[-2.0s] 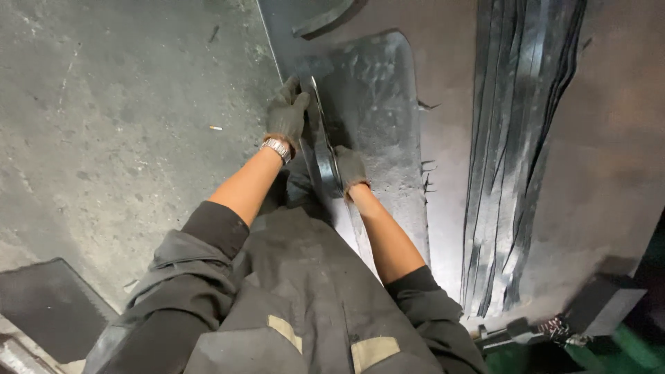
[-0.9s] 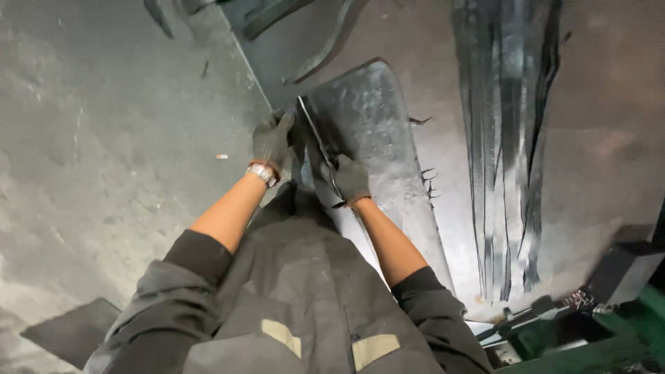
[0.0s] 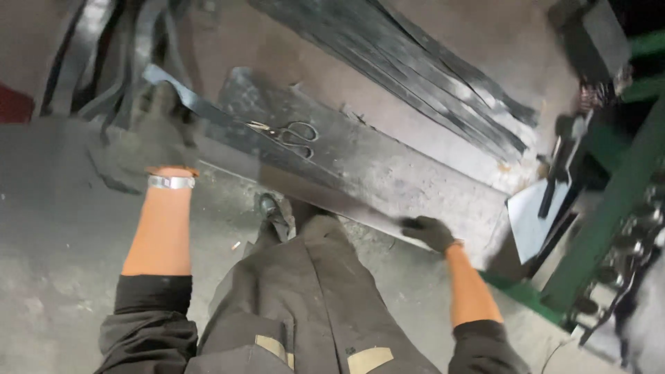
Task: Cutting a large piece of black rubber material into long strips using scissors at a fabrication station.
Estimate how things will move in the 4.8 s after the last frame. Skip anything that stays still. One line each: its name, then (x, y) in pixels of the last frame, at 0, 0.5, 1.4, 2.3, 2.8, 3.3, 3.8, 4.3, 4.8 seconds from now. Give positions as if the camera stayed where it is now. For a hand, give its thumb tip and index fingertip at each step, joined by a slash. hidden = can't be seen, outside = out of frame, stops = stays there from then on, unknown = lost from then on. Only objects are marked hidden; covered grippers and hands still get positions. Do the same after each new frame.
large metal scissors: (283, 135) (283, 135) (275, 135) (425, 231) (500, 256) (535, 255) (529, 261) (509, 256) (510, 256)
long black rubber strip: (296, 169) (380, 103) hidden hidden hidden hidden hidden hidden hidden
left hand: (168, 86)/(169, 82) outside (252, 130)/(245, 130) (403, 210)/(407, 210) (463, 243)/(455, 238) (466, 232)/(456, 235) (467, 242)/(454, 243) (496, 254)/(494, 255) (501, 257)/(499, 254)
right hand: (403, 231)/(410, 226) (509, 190)/(513, 192) (392, 222)/(393, 220) (445, 244)/(448, 234) (518, 273)/(525, 264) (551, 272)/(556, 265) (547, 275)/(549, 270) (525, 268)/(528, 263) (524, 269)/(528, 265)

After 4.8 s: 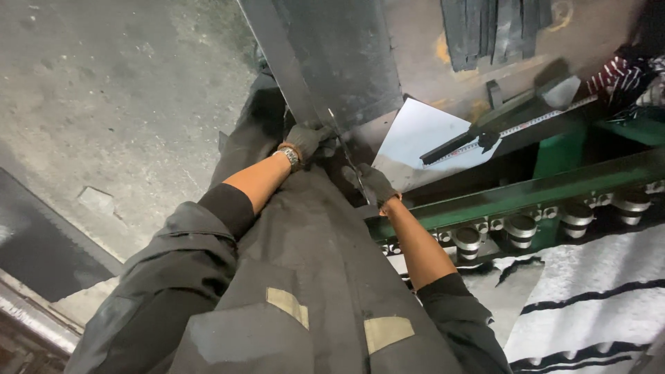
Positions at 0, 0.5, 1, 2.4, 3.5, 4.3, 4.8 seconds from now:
large metal scissors: (349, 159) (348, 158) (348, 156) (339, 136) (332, 123) (327, 111) (326, 112)
long black rubber strip: hidden hidden hidden (325, 128) (323, 120) (317, 108) (317, 108)
left hand: (330, 129)/(335, 130) (330, 132)/(335, 131) (325, 120)/(318, 120) (322, 113)/(317, 111) (315, 101)/(299, 81) (300, 67)/(284, 43) (300, 56)/(284, 42)
right hand: (344, 171)/(357, 179) (345, 166)/(352, 175) (342, 171)/(353, 175) (331, 147)/(342, 156) (326, 141)/(335, 145) (331, 130)/(333, 136) (332, 128)/(335, 136)

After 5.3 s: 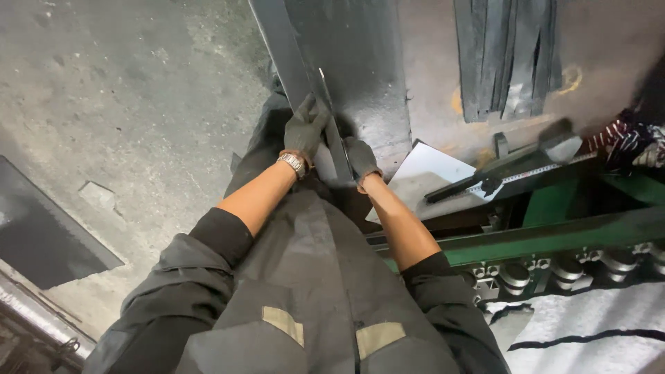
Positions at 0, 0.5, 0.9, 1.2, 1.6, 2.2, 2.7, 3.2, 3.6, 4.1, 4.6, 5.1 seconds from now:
large metal scissors: (338, 127) (336, 127) (334, 127) (334, 122) (324, 96) (323, 95) (324, 99) (313, 60) (314, 64) (311, 61) (311, 63) (303, 24)
long black rubber strip: (336, 148) (331, 145) (326, 144) (331, 141) (327, 126) (316, 111) (315, 107) (312, 94) (311, 90) (307, 87) (310, 91) (306, 80)
left hand: (326, 113)/(311, 95) (312, 86)/(295, 61) (311, 84)/(296, 59) (315, 71)/(305, 51) (310, 73)/(300, 49) (296, 42)/(284, 10) (298, 31)/(287, 13) (297, 31)/(288, 19) outside outside outside outside
right hand: (337, 145)/(340, 149) (338, 144)/(340, 144) (339, 141)/(342, 144) (331, 144)/(335, 142) (325, 120)/(330, 120) (323, 115)/(331, 122) (320, 123)/(328, 116) (297, 91)/(318, 93) (306, 90)/(318, 91) (301, 88)/(316, 90) (308, 86)/(313, 90) (294, 58)/(305, 59)

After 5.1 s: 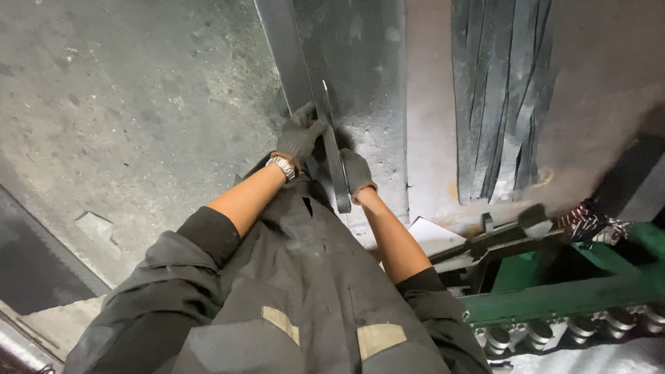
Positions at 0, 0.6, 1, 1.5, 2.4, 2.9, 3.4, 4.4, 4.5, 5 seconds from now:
large metal scissors: (336, 135) (337, 147) (336, 148) (333, 132) (329, 120) (331, 117) (325, 93) (325, 93) (325, 89) (319, 64)
long black rubber strip: (340, 189) (341, 198) (339, 200) (340, 196) (337, 190) (339, 185) (333, 168) (330, 160) (329, 155) (326, 131)
left hand: (323, 120)/(320, 102) (319, 111)/(305, 82) (319, 109)/(304, 85) (318, 110)/(305, 84) (313, 81)/(298, 56) (312, 77)/(298, 55) (312, 71)/(299, 48) (302, 23)/(291, 8) (302, 23)/(292, 6) (300, 19)/outside
right hand: (327, 163)/(335, 160) (330, 170)/(338, 170) (328, 165)/(338, 168) (326, 158)/(333, 153) (328, 139)/(334, 144) (329, 137)/(335, 137) (326, 112)/(329, 116) (328, 114)/(331, 116) (327, 107)/(330, 109) (312, 91)/(324, 91)

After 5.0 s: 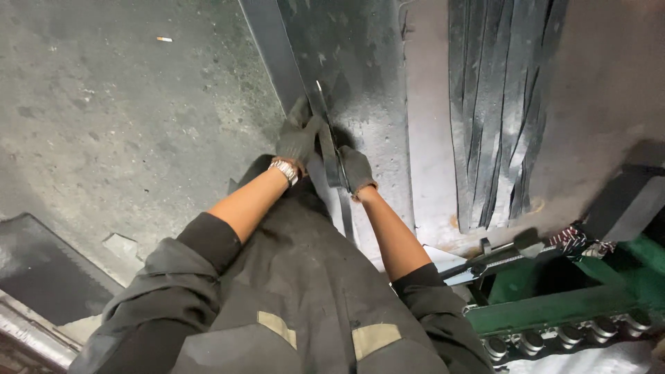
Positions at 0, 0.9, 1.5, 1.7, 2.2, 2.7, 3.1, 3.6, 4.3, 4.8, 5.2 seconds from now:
large metal scissors: (332, 135) (333, 136) (325, 107) (326, 106) (322, 106) (317, 76) (314, 77) (312, 77) (308, 42) (305, 43) (300, 41)
long black rubber strip: (344, 206) (345, 202) (336, 184) (338, 184) (335, 178) (330, 157) (332, 154) (332, 149) (320, 121) stops
left hand: (318, 116)/(308, 92) (312, 87)/(299, 63) (305, 73)/(291, 50) (297, 54)/(279, 29) (294, 45)/(277, 23) (297, 43)/(284, 18) (289, 27)/(276, 4) (283, 8)/outside outside outside outside
right hand: (328, 160)/(337, 157) (327, 159)/(335, 153) (321, 125)/(330, 128) (323, 128)/(329, 128) (327, 122)/(330, 128) (312, 95)/(323, 103) (313, 97)/(322, 102) (313, 95)/(321, 98) (310, 65)/(315, 71) (304, 65)/(313, 70) (300, 61)/(312, 70)

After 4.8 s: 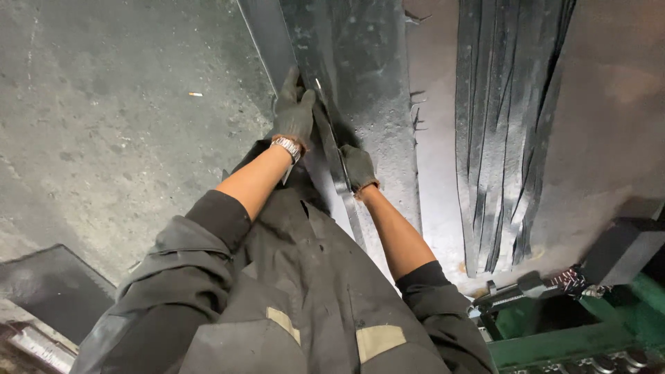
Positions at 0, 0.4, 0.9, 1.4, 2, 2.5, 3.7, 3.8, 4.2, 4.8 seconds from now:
large metal scissors: (334, 135) (330, 133) (323, 106) (323, 114) (321, 114) (313, 84) (307, 100) (307, 93) (301, 77) (296, 76)
long black rubber strip: (351, 213) (351, 215) (345, 201) (342, 201) (339, 196) (334, 182) (329, 183) (330, 182) (326, 176) (314, 171)
left hand: (311, 93)/(293, 68) (308, 92)/(292, 66) (310, 91)/(298, 65) (295, 66)/(276, 40) (293, 65)/(275, 38) (293, 67)/(277, 41) (273, 44)/(258, 18) (273, 45)/(259, 18) (273, 42)/(256, 17) (261, 11)/outside
right hand: (333, 154)/(339, 155) (330, 151)/(338, 155) (316, 117)/(328, 134) (320, 134)/(329, 136) (318, 134)/(328, 138) (304, 104)/(320, 112) (310, 119)/(316, 123) (303, 112)/(316, 117) (306, 93)/(312, 99) (299, 94)/(309, 98)

